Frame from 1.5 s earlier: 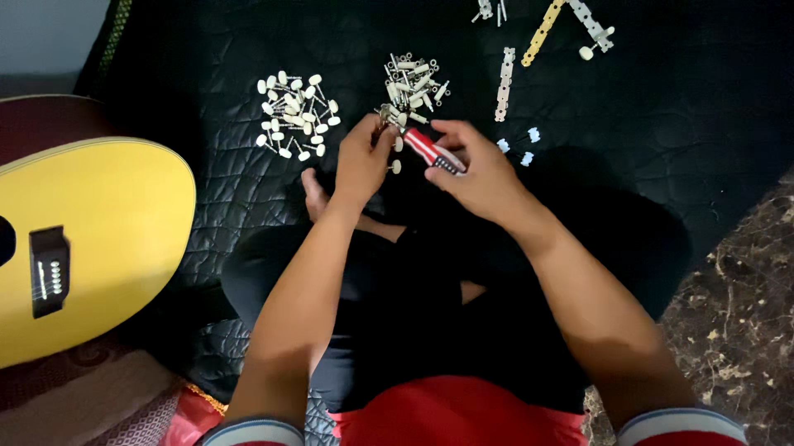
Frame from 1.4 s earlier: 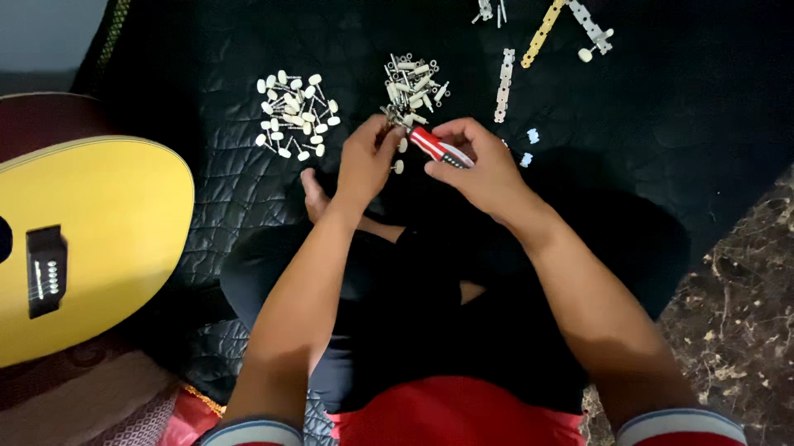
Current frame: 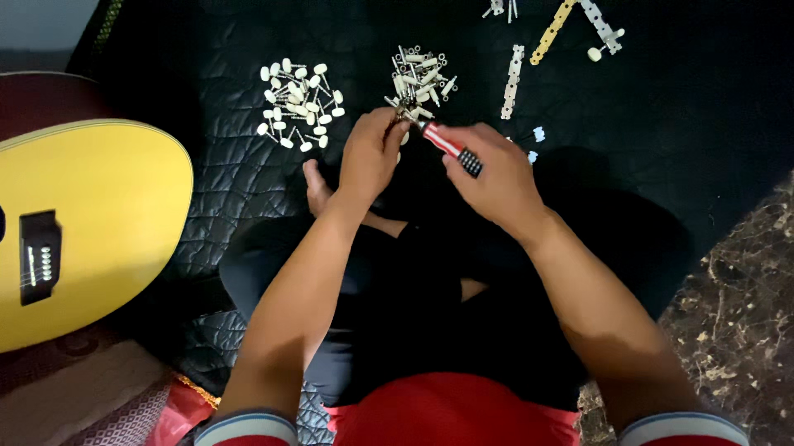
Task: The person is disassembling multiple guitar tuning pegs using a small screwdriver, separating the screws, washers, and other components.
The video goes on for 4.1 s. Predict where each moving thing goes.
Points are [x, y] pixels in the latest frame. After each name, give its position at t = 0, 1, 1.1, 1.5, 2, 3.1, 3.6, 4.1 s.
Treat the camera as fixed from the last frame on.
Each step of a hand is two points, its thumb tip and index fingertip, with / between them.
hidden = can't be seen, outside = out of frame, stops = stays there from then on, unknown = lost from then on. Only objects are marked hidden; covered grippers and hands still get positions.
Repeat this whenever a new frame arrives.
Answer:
red, white and blue screwdriver: [445, 142] [437, 145] [435, 137] [437, 147] [446, 138] [455, 110] [487, 83] [326, 95]
brownish metal tuner plate: [401, 115] [399, 117] [399, 114] [399, 115] [404, 123] [418, 147] [417, 147] hidden
tuning key with cream button: hidden hidden hidden hidden [417, 125] [441, 129] [462, 101] hidden
tuning key with cream button: [404, 136] [405, 139] [405, 134] [406, 137] [410, 148] [429, 156] [426, 162] [414, 198]
left hand: [405, 121]/[405, 121] [406, 120]/[402, 124] [404, 119]/[401, 120] [406, 122]/[406, 120] [410, 128]/[413, 128] [429, 138]/[441, 126] [424, 150]/[431, 155] [432, 176]/[429, 170]
right hand: [445, 154]/[436, 128] [444, 160]/[426, 130] [445, 154]/[439, 115] [437, 167]/[424, 133] [453, 160]/[438, 122] [447, 134]/[464, 99] [468, 112]/[491, 79] [319, 123]/[336, 90]

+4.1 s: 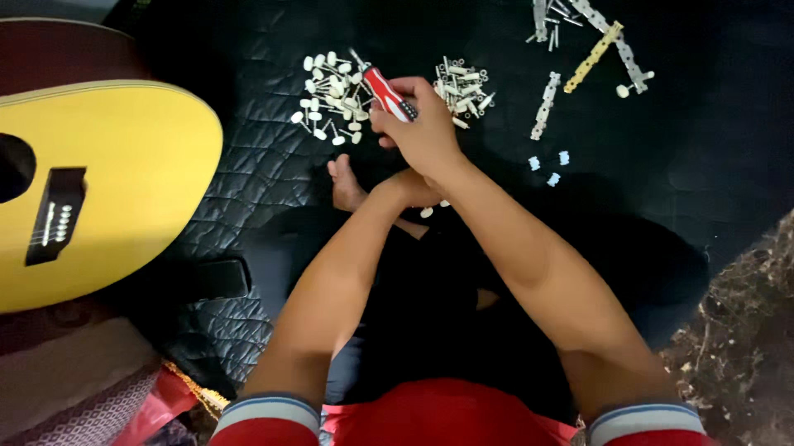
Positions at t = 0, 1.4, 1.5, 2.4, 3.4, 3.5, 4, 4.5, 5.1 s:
red, white and blue screwdriver: [385, 92] [502, 142] [499, 143] [479, 158] [486, 155] [485, 156] [474, 162] [473, 156] [467, 160]
brownish metal tuner plate: hidden [433, 134] [433, 132] [443, 102] [452, 113] [454, 114] [451, 116] stops
left hand: [466, 184]/[461, 178] [440, 161]/[449, 148] [437, 154]/[447, 142] [442, 123]/[442, 97] [440, 121]/[455, 100] [443, 121]/[456, 100] [446, 124]/[450, 101] [444, 128]/[446, 106] [439, 130]/[443, 111]
right hand: [374, 118]/[393, 88] [486, 163]/[510, 129] [483, 166]/[507, 130] [479, 176]/[481, 143] [495, 167]/[486, 140] [495, 165]/[485, 142] [473, 175]/[468, 147] [477, 181]/[476, 141] [479, 182]/[467, 144]

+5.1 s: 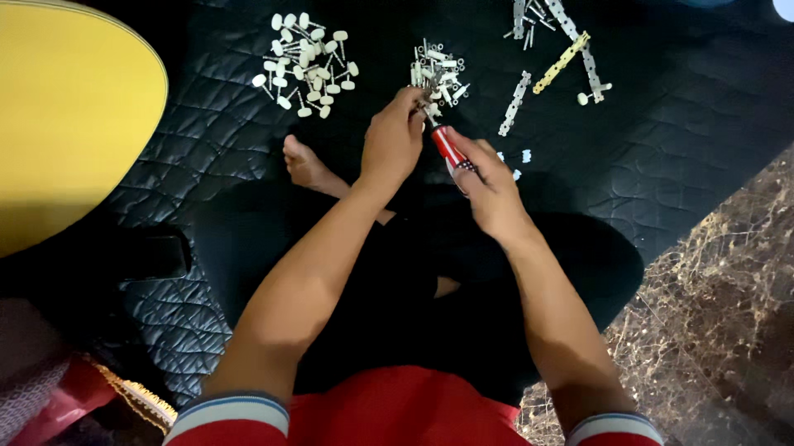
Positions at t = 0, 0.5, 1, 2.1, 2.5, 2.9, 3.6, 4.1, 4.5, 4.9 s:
red, white and blue screwdriver: [447, 146] [454, 151] [465, 140] [466, 136] [487, 119] [494, 120] [489, 117] [487, 118] [490, 120] [474, 131]
brownish metal tuner plate: [427, 99] [431, 105] [429, 98] [426, 101] [435, 112] [437, 117] [434, 114] [433, 113] [433, 111] [419, 107]
left hand: [420, 113]/[424, 94] [424, 117]/[430, 96] [427, 113]/[427, 92] [427, 110]/[427, 94] [438, 124]/[439, 110] [437, 128]/[438, 116] [436, 125]/[438, 111] [437, 126]/[438, 111] [435, 125]/[437, 109] [421, 121]/[421, 107]
right hand: [456, 170]/[448, 131] [459, 167]/[454, 143] [476, 159]/[475, 130] [466, 154]/[502, 124] [497, 139]/[532, 103] [517, 140]/[533, 111] [516, 134]/[533, 109] [512, 135]/[531, 106] [514, 136]/[532, 109] [472, 145]/[500, 131]

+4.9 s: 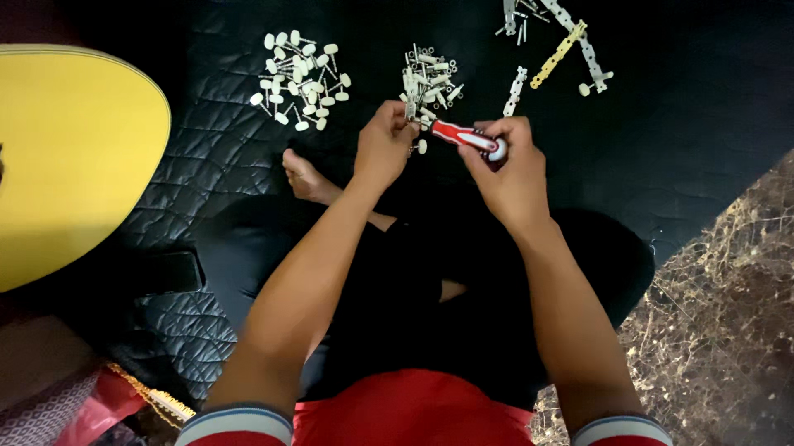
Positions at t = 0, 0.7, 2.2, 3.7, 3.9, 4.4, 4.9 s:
red, white and blue screwdriver: [462, 135] [446, 147] [491, 125] [462, 144] [457, 152] [447, 147] [448, 147]
brownish metal tuner plate: [411, 114] [407, 119] [453, 116] [389, 72] [389, 65] [399, 70] [394, 70]
tuning key with cream button: [423, 125] hidden [459, 130] hidden hidden hidden hidden
left hand: [413, 127]/[413, 113] [408, 131]/[407, 115] [451, 134]/[457, 120] [398, 88]/[405, 88] [400, 86]/[407, 80] [407, 94]/[417, 86] [405, 93]/[417, 86]
right hand: [460, 150]/[488, 133] [451, 160]/[454, 136] [461, 140]/[478, 128] [459, 171]/[471, 133] [453, 174]/[463, 135] [439, 167]/[448, 129] [440, 165]/[450, 128]

